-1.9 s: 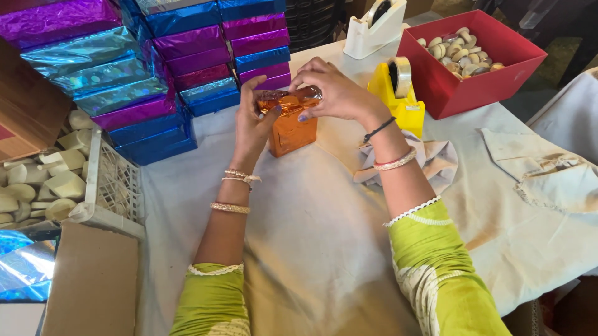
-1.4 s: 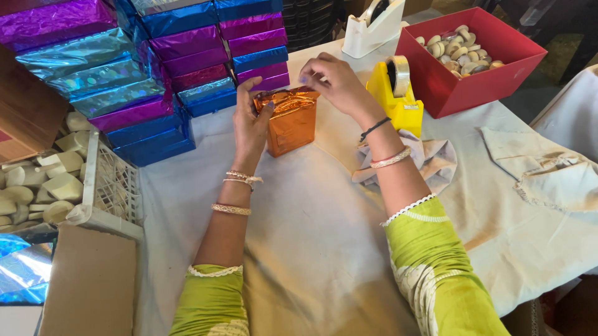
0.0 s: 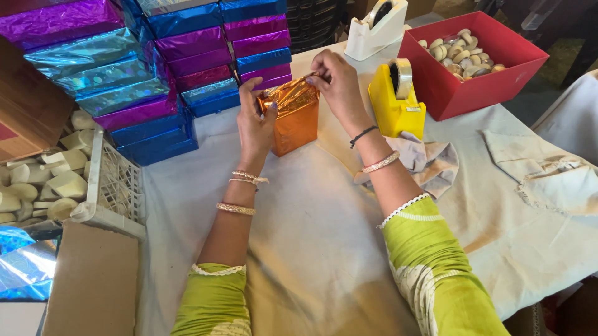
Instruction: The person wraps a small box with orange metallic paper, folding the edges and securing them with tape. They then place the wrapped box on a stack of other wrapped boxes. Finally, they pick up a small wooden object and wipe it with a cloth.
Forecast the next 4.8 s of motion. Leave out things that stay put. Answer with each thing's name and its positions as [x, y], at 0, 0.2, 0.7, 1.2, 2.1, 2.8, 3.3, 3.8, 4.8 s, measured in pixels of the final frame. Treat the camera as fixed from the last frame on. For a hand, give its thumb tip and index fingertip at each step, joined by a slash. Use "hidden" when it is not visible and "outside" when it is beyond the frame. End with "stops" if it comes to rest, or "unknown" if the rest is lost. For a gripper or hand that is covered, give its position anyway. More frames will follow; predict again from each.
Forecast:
left hand: [272, 104]/[256, 78] [272, 103]/[254, 78] [272, 103]/[254, 79] [273, 103]/[254, 79] [268, 94]/[269, 69] [275, 101]/[278, 76] [277, 100]/[284, 81] [275, 105]/[283, 92] [288, 116]/[284, 110]
right hand: [307, 79]/[316, 69] [310, 69]/[320, 57] [307, 62]/[314, 59] [289, 121]/[284, 98] [284, 119]/[282, 90] [284, 120]/[286, 90] [285, 120]/[284, 79] [290, 112]/[283, 87] [298, 83]/[297, 63]

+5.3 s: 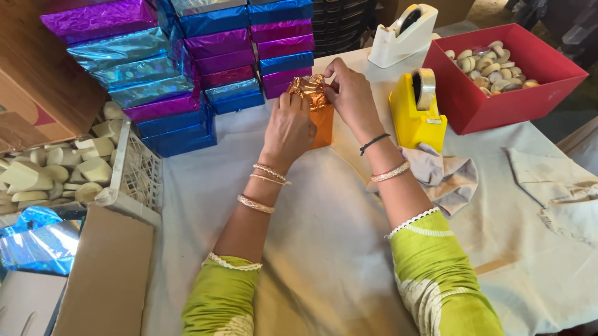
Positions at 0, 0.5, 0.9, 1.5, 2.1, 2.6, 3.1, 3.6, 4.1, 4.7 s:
left hand: [308, 123]/[303, 111] [310, 123]/[307, 100] [308, 123]/[305, 103] [307, 126]/[312, 98] [307, 129]/[312, 97] [306, 126]/[311, 92] [309, 129]/[311, 96] [305, 127]/[309, 99] [304, 124]/[304, 104] [303, 128]/[307, 89]
right hand: [325, 88]/[329, 75] [322, 84]/[325, 73] [320, 83]/[335, 69] [321, 89]/[325, 73] [317, 79]/[328, 74] [328, 91]/[333, 74] [318, 94]/[320, 77] [319, 91]/[322, 76] [315, 95]/[315, 81] [326, 94]/[314, 70]

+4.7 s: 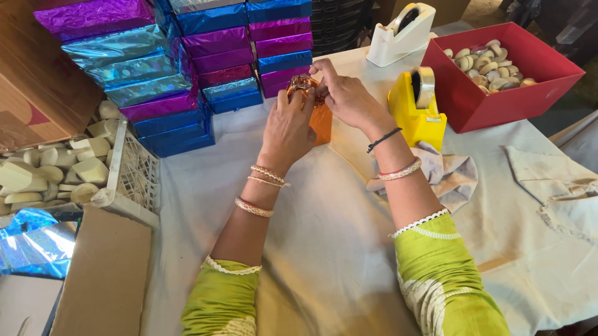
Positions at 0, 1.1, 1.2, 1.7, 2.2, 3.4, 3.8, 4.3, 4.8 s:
small box wrapped in orange foil: [316, 113] [313, 115] [313, 115] [302, 117] [301, 119] [303, 121] stops
left hand: [305, 128]/[309, 89] [302, 131]/[309, 98] [307, 127]/[310, 92] [281, 95]/[275, 66] [282, 98]/[278, 84] [292, 100]/[287, 92] [289, 97]/[289, 94] [289, 108]/[289, 106] [296, 122]/[295, 109]
right hand: [328, 95]/[316, 71] [319, 83]/[326, 70] [316, 86]/[325, 72] [308, 89]/[316, 73] [311, 86]/[309, 75] [308, 89]/[309, 84] [311, 92]/[311, 89] [314, 98]/[315, 97] [318, 111]/[316, 102]

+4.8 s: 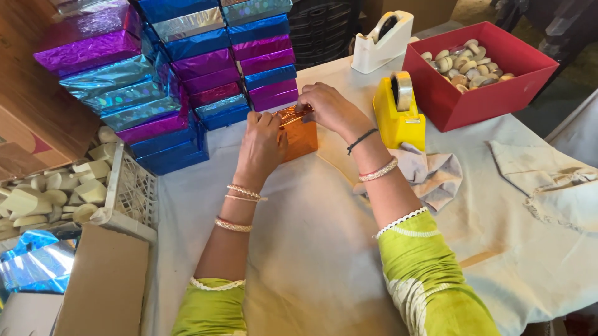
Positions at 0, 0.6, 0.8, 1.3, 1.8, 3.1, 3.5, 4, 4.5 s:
small box wrapped in orange foil: [295, 133] [294, 126] [296, 125] [297, 124] [303, 124] [307, 122] stops
strip of clear tape: hidden hidden hidden hidden hidden hidden [435, 92] [435, 103] [438, 113]
left hand: [283, 133]/[281, 121] [286, 130]/[283, 107] [294, 134]/[287, 101] [291, 133]/[290, 105] [294, 132]/[295, 104] stops
right hand: [305, 120]/[302, 112] [308, 111]/[303, 103] [305, 113]/[302, 105] [323, 83]/[322, 76] [443, 117]/[448, 115] [431, 100]/[430, 104] [442, 95]/[444, 101] [442, 105]/[445, 110] [441, 118]/[440, 122]

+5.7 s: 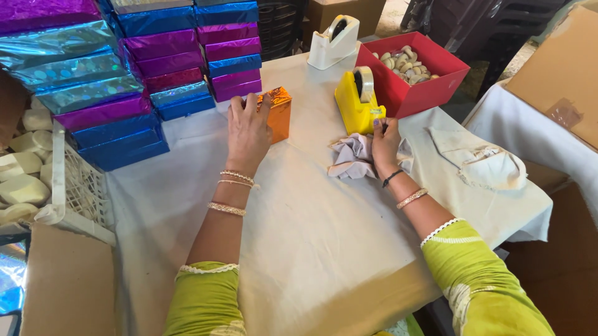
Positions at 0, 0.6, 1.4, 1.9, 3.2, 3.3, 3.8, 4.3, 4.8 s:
strip of clear tape: [377, 113] [313, 99] [270, 97] [276, 97] hidden hidden hidden hidden hidden
left hand: [263, 125]/[267, 95] [262, 127]/[265, 97] [262, 130]/[263, 103] [262, 128]/[264, 101] [256, 123]/[256, 104] [256, 122]/[255, 104] [259, 122]/[250, 99] stops
right hand: [376, 119]/[380, 122] [311, 98]/[317, 96] [271, 99]/[278, 95] [275, 94]/[285, 91] [293, 94]/[281, 91] [306, 86]/[294, 80] [358, 69]/[356, 59] [361, 130]/[384, 87] [390, 96]/[389, 98]

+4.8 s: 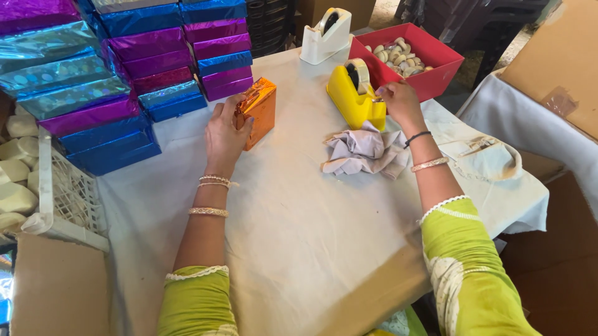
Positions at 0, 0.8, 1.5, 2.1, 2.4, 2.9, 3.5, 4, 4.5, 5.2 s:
strip of clear tape: hidden [375, 88] [381, 89] [385, 101] [384, 103] [384, 100] [383, 106] [326, 104] [250, 100] [264, 92]
right hand: [382, 89]/[381, 91] [378, 89]/[378, 87] [389, 91]/[394, 86] [390, 103]/[395, 104] [389, 105]/[390, 108] [389, 99]/[382, 109] [385, 106]/[384, 113] [328, 103]/[330, 102] [251, 98]/[251, 94] [265, 87]/[273, 88]

